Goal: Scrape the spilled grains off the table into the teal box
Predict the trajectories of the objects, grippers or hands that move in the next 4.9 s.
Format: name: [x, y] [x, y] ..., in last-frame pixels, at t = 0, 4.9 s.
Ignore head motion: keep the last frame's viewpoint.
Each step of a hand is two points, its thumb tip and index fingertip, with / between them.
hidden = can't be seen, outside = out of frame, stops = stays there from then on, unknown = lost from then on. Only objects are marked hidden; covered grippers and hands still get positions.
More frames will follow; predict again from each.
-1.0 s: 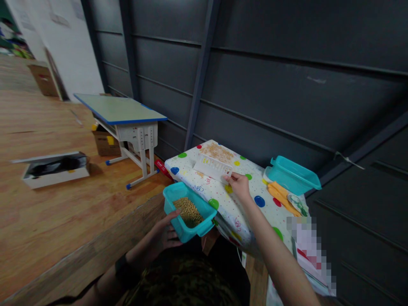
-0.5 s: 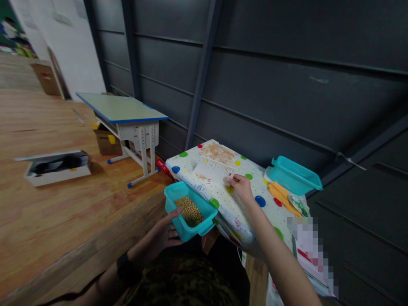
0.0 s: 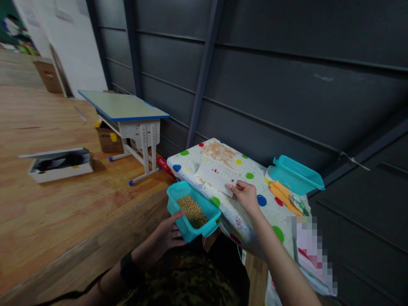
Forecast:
right hand: [226, 184]/[234, 194] [224, 181]/[225, 181]

